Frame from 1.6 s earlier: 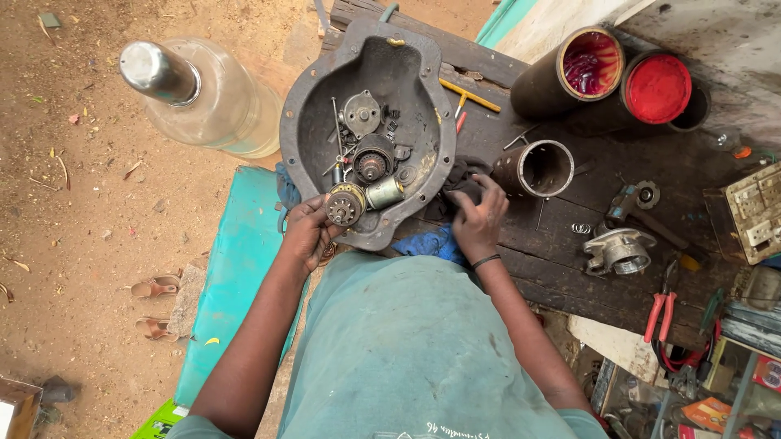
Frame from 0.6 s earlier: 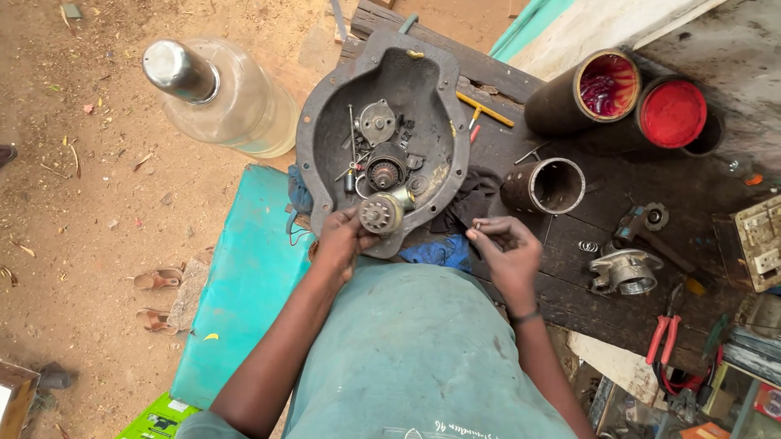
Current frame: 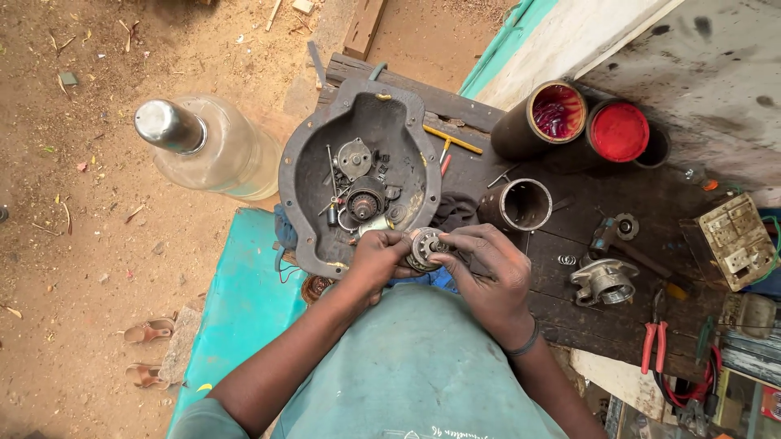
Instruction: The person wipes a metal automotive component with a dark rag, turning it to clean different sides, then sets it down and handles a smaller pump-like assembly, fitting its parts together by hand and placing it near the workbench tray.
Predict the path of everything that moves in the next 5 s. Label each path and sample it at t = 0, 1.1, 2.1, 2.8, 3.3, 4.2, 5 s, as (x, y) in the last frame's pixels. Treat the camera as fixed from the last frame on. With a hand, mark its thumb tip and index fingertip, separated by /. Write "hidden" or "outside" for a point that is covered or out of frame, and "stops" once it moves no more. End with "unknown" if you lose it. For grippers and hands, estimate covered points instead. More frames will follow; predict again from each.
starter drive assembly with pinion gear: (423, 249) (445, 250) (442, 243) (438, 241) (421, 244) (411, 251) (398, 245)
small metal retaining ring: (437, 246) (462, 256) (461, 242) (463, 237) (444, 239) (435, 249) (437, 240)
left hand: (413, 236)/(424, 244) (433, 234)/(440, 243) (428, 230)/(436, 240) (422, 229)/(426, 244) (406, 231)/(409, 246) (395, 239)/(398, 256) (381, 235)/(385, 252)
right hand: (432, 256)/(444, 236) (464, 269)/(465, 245) (460, 258)/(465, 233) (461, 249)/(464, 228) (445, 249)/(449, 235) (433, 258)/(437, 240) (433, 249)/(434, 232)

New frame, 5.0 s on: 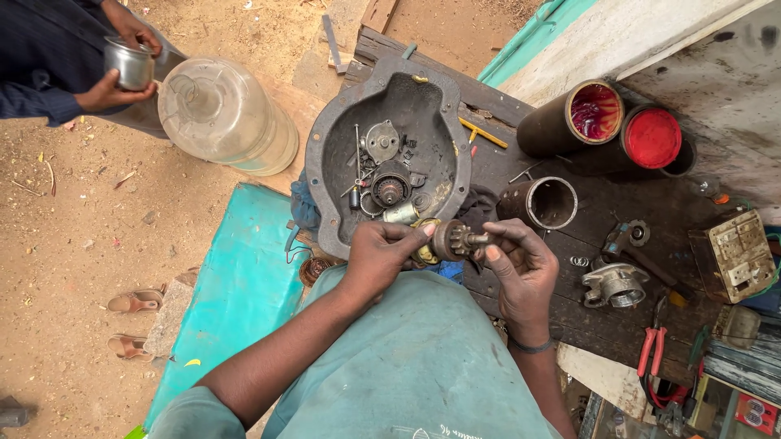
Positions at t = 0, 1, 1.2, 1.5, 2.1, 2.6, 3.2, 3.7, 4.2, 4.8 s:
starter drive assembly with pinion gear: (447, 240) (380, 225) (387, 221) (388, 224) (388, 227) (395, 237) (403, 253) (420, 269) (427, 270) (436, 259)
left hand: (429, 229)/(428, 246) (363, 216)/(371, 224) (371, 212)/(376, 221) (371, 213)/(378, 222) (372, 217)/(378, 227) (378, 228)/(385, 237) (386, 244)/(393, 251) (405, 260)/(411, 265) (411, 261)/(417, 266) (421, 248)/(427, 257)
right hand: (487, 247)/(488, 231) (422, 178)/(416, 169) (420, 177)/(412, 171) (412, 157)/(403, 148) (416, 162)/(414, 158) (460, 181)/(459, 177) (482, 209)/(483, 205) (466, 234)/(475, 223) (469, 218)/(479, 213) (474, 222)/(486, 210)

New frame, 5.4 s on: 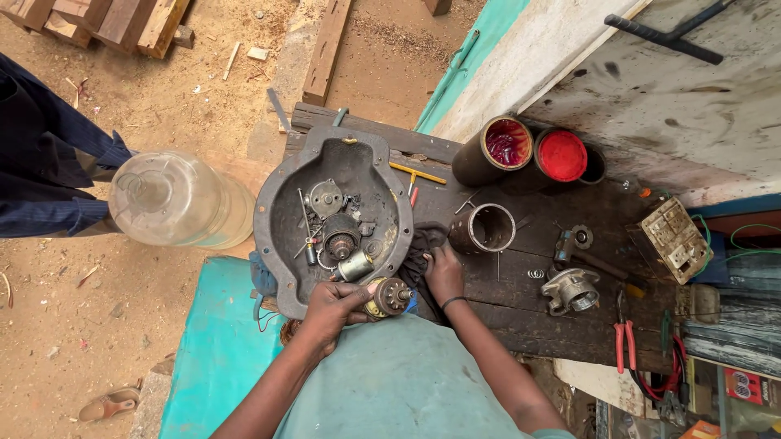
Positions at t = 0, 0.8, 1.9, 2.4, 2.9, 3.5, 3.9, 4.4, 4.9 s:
starter drive assembly with pinion gear: (388, 296) (392, 302) (393, 317) (392, 323) (388, 312) (386, 294) (388, 295) (401, 280) (414, 290)
left hand: (371, 288)/(379, 294) (376, 293)/(384, 299) (376, 310)/(383, 316) (377, 313)/(378, 322) (374, 301)/(375, 312) (366, 290)/(373, 298) (369, 288)/(375, 298) (380, 272)/(387, 280) (398, 279)/(401, 288)
right hand: (428, 257)/(433, 257) (433, 268)/(435, 261) (434, 277)/(435, 267) (430, 284)/(435, 272) (438, 270)/(450, 264) (438, 268)/(440, 265) (440, 259)/(442, 259) (437, 275)/(442, 270) (465, 293)/(467, 283)

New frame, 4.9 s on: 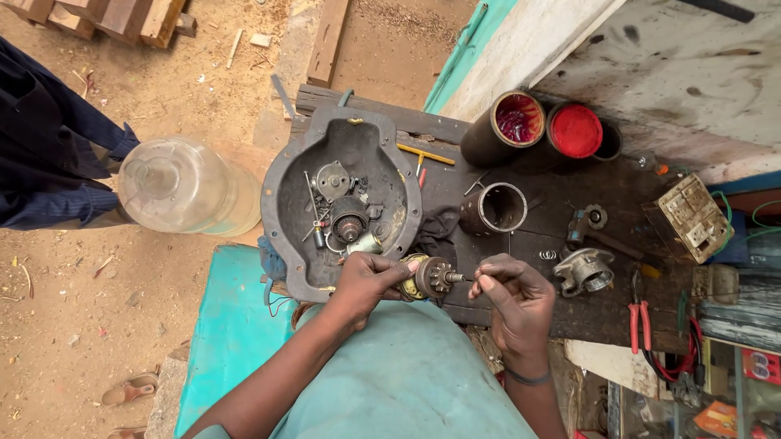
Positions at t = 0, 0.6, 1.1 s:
right hand: (483, 280)/(484, 270) (475, 290)/(473, 280) (469, 290)/(467, 278)

